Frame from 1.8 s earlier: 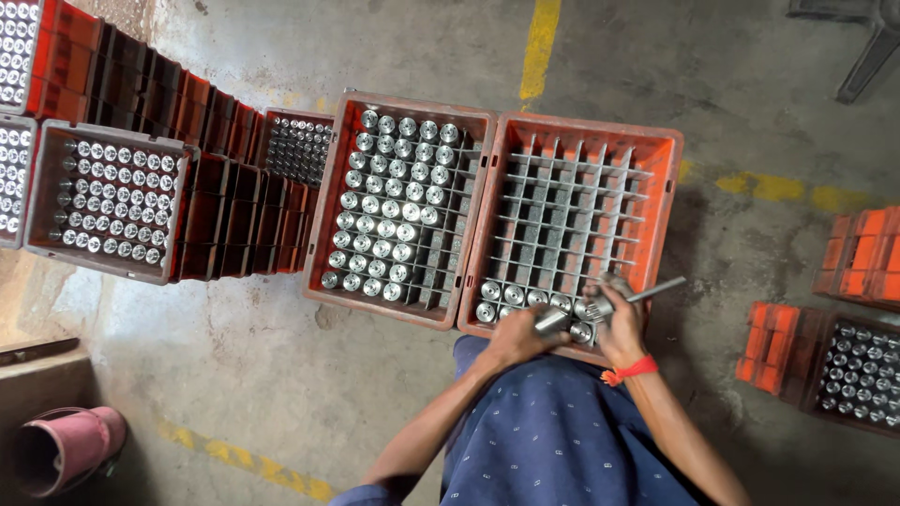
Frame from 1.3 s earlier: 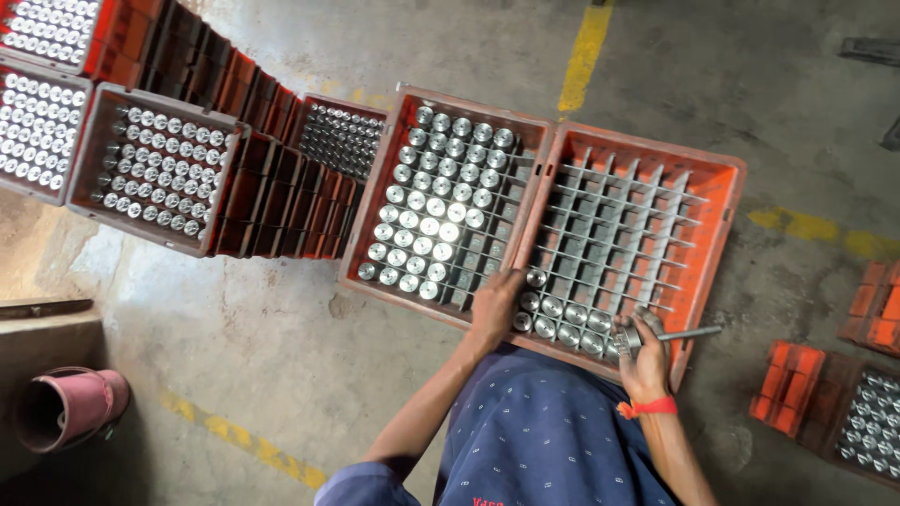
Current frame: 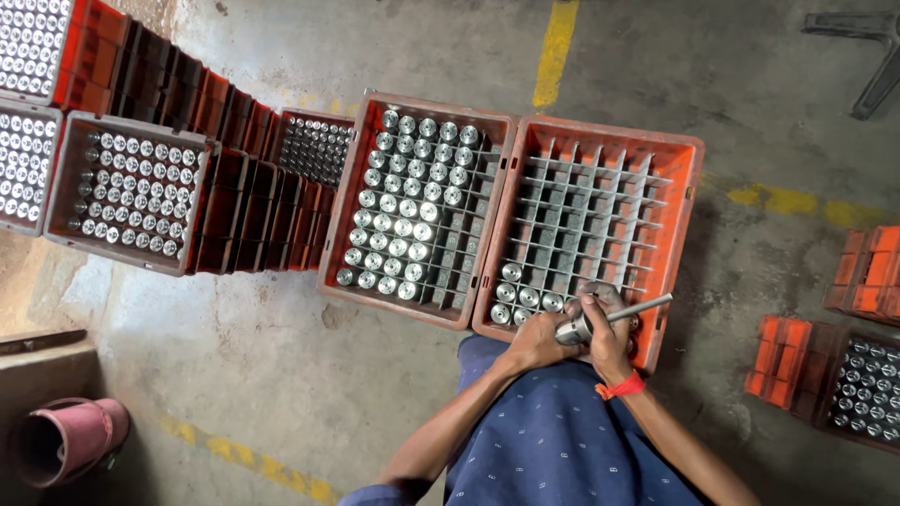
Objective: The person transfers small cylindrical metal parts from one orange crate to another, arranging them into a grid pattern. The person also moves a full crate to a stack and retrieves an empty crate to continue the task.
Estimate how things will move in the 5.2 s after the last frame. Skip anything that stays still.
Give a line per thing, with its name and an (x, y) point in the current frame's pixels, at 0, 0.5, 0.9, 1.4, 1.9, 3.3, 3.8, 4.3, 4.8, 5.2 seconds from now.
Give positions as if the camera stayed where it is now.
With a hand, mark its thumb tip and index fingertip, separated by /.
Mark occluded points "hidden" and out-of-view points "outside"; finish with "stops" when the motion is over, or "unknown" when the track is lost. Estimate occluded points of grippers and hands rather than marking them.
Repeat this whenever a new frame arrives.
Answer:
metal gauge tool with long handle: (622, 313) (665, 308) (641, 325) (639, 339) (632, 308) (652, 341) (628, 327) (619, 315) (685, 319) (666, 342)
shiny metal cylinder: (571, 332) (536, 279) stops
shiny metal cylinder: (453, 195) (453, 195) (453, 195) (453, 203) (559, 316) (558, 281) stops
shiny metal cylinder: (458, 176) (458, 176) (458, 176) (458, 176) (458, 176) (458, 176) (492, 239) (571, 336) (579, 287) (583, 287)
left hand: (582, 351)/(574, 328) (527, 308)/(536, 272) (459, 233)/(455, 215) (464, 214)/(447, 191) (569, 327)/(564, 307) (476, 180)/(457, 156) (522, 245)/(512, 246) (582, 355)/(576, 332) (553, 315)/(585, 285) (465, 180)/(454, 165)
right hand: (583, 298)/(581, 289) (638, 288)/(639, 281) (616, 305)/(616, 298) (611, 319)/(612, 312) (599, 291)/(600, 281) (626, 320)/(627, 311) (599, 313)/(598, 303) (581, 304)/(579, 297) (656, 299)/(657, 292) (638, 321)/(641, 312)

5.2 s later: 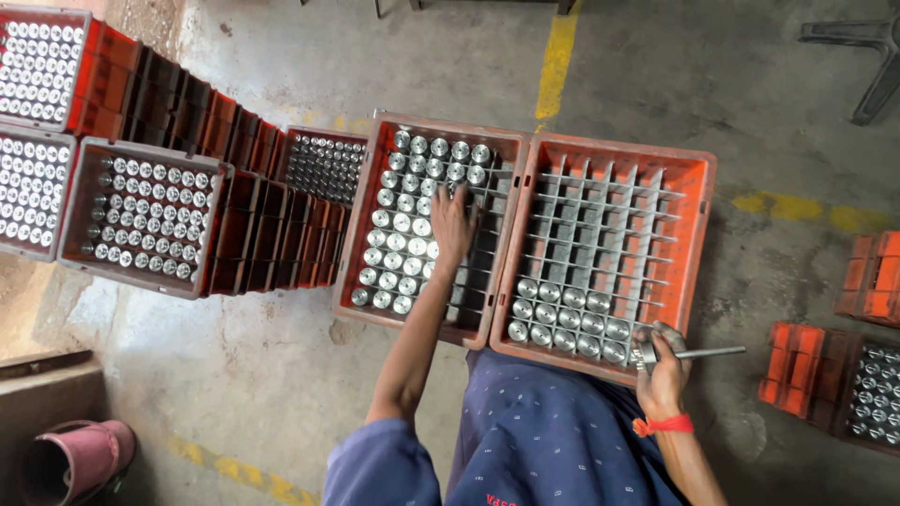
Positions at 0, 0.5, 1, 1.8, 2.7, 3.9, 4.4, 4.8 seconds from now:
metal gauge tool with long handle: (682, 354) (668, 367) (635, 311) (737, 330) (672, 370) (707, 326) (709, 349) (654, 325)
shiny metal cylinder: (477, 176) (472, 182) (568, 336) (619, 308) stops
shiny metal cylinder: (481, 155) (481, 155) (481, 155) (481, 155) (486, 151) (622, 332) (637, 321) (650, 313)
left hand: (476, 197)/(465, 182) (487, 190)/(466, 173) (577, 347)/(572, 328) (606, 341)/(622, 301) (503, 156)/(483, 137) (629, 353)/(621, 314) (551, 316)/(555, 303) (442, 295)/(427, 282)
right hand: (653, 334)/(655, 325) (639, 348)/(639, 338) (600, 299)/(601, 291) (707, 308)/(707, 298) (645, 348)/(646, 338) (675, 305)/(677, 297) (679, 328)/(679, 321) (625, 314)/(625, 308)

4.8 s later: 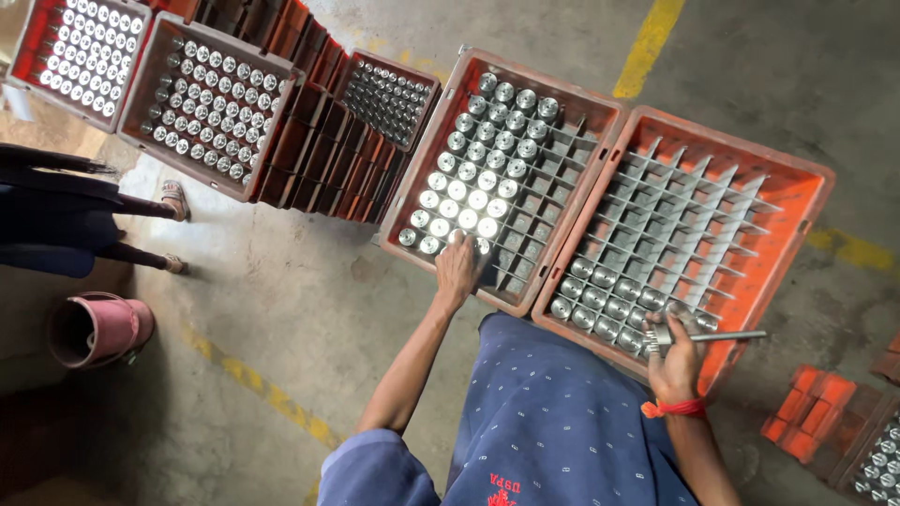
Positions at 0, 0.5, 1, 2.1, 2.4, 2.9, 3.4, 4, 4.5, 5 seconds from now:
metal gauge tool with long handle: (699, 337) (671, 323) (683, 334) (692, 343) (687, 361) (716, 337) (703, 331) (732, 369) (701, 351) (690, 330)
shiny metal cylinder: (480, 246) (548, 269) (630, 347) (592, 250) stops
shiny metal cylinder: (467, 265) (467, 265) (467, 265) (475, 232) (477, 221) (619, 319) (634, 342) (614, 259) stops
shiny metal cylinder: (487, 226) (487, 226) (487, 226) (487, 226) (487, 226) (487, 226) (487, 226) (487, 226) (487, 226) (609, 330)
left hand: (485, 256)/(473, 240) (574, 281)/(568, 277) (635, 371)/(633, 338) (471, 268)/(464, 252) (479, 240)/(481, 208) (619, 332)/(623, 307) (638, 365)/(629, 327) (555, 268)/(563, 251) (491, 241)/(482, 216) (614, 345)/(611, 321)
right hand: (671, 320)/(672, 313) (637, 304)/(638, 297) (646, 316)/(646, 311) (663, 323)/(664, 316) (657, 338)/(658, 330) (683, 305)/(688, 297) (673, 312)/(676, 302) (706, 339)/(707, 330) (674, 327)/(674, 319) (654, 305)/(656, 299)

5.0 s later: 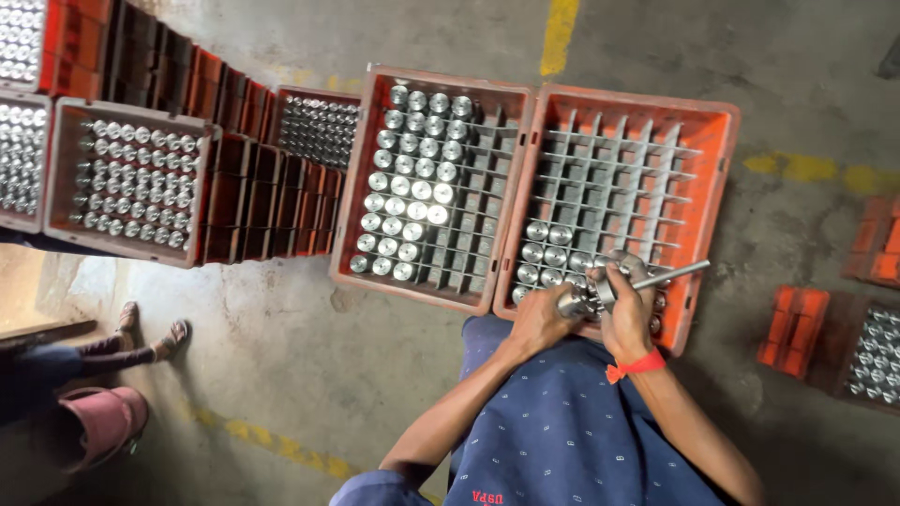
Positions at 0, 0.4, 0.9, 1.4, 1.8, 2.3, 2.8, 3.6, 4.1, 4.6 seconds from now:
metal gauge tool with long handle: (645, 284) (653, 291) (703, 298) (658, 298) (633, 300) (647, 293) (725, 295) (671, 302) (647, 289) (664, 301)
shiny metal cylinder: (571, 304) (600, 319) (583, 243) stops
shiny metal cylinder: (437, 215) (437, 215) (437, 215) (437, 215) (440, 220) (586, 314) (604, 253) (611, 242) stops
shiny metal cylinder: (443, 193) (443, 193) (443, 193) (443, 193) (443, 193) (443, 193) (443, 193) (443, 193) (542, 276) (607, 322)
left hand: (581, 316)/(574, 293) (615, 340)/(604, 314) (556, 261)/(582, 237) (450, 218)/(435, 193) (450, 232)/(448, 212) (599, 332)/(591, 309) (591, 273)/(596, 236) (459, 195)/(440, 174) (557, 282)/(547, 265) (620, 346)/(616, 317)
right hand: (608, 268)/(608, 262) (618, 283)/(616, 275) (675, 277)/(675, 269) (667, 272)/(638, 281) (612, 280)/(592, 291) (619, 275)/(600, 285) (710, 268)/(688, 273) (659, 277)/(648, 278) (623, 270)/(610, 272) (633, 287)/(615, 300)

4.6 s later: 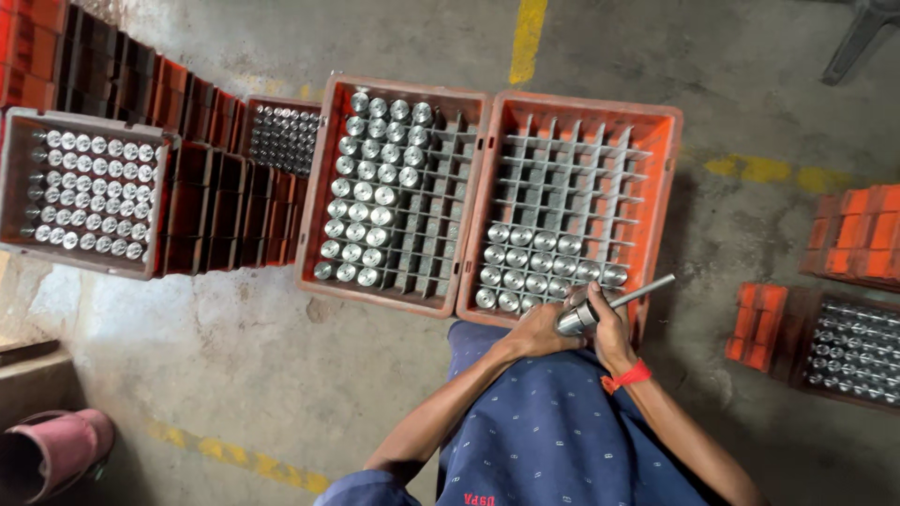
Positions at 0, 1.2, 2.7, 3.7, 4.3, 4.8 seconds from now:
metal gauge tool with long handle: (623, 299) (654, 320) (709, 308) (644, 335) (601, 292) (664, 256)
shiny metal cylinder: (571, 322) (593, 247) stops
shiny metal cylinder: (408, 177) (408, 177) (617, 254) (616, 245) stops
shiny metal cylinder: (413, 156) (413, 156) (413, 156) (398, 164) (548, 310) (520, 225)
left hand: (583, 344)/(580, 317) (429, 176)/(405, 155) (588, 277)/(625, 249) (414, 178)/(401, 154) (558, 328)/(553, 297) (517, 241)/(510, 211)
right hand: (594, 286)/(578, 300) (638, 294)/(628, 292) (696, 278)/(683, 281) (625, 309)/(610, 312) (573, 274)/(557, 288) (636, 240)/(621, 251)

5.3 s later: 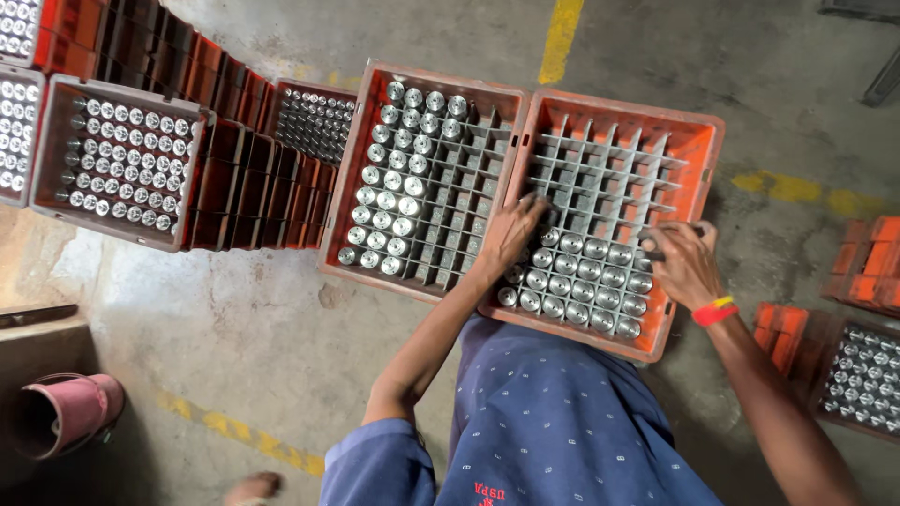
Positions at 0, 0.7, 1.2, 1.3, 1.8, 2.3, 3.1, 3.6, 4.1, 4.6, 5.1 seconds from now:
metal gauge tool with long handle: (678, 239) (662, 338) (621, 294) (619, 280) (621, 284) (668, 304) (654, 361) (617, 280) (627, 291) (717, 295) (674, 317)
shiny metal cylinder: (451, 128) (452, 127) (520, 258) (543, 296) (565, 311) (545, 213) (552, 214) stops
shiny metal cylinder: (457, 105) (457, 105) (457, 105) (457, 105) (457, 105) (457, 105) (450, 110) (547, 304) (576, 318) (574, 225) (580, 219)
left hand: (526, 223)/(544, 197) (472, 131)/(452, 107) (544, 273)/(540, 266) (548, 306)/(547, 285) (580, 335)/(569, 311) (526, 230)/(549, 202) (466, 115)/(444, 90) (554, 314)/(551, 291) (587, 341)/(583, 317) (553, 254)/(574, 209) (413, 258)/(401, 228)
right hand: (655, 255)/(649, 237) (643, 314)/(635, 311) (590, 277)/(588, 271) (585, 265)/(584, 258) (589, 273)/(588, 266) (641, 282)/(644, 273) (631, 337)/(632, 327) (580, 266)/(580, 255) (593, 281)/(589, 273) (688, 270)/(689, 262) (647, 293)/(646, 284)

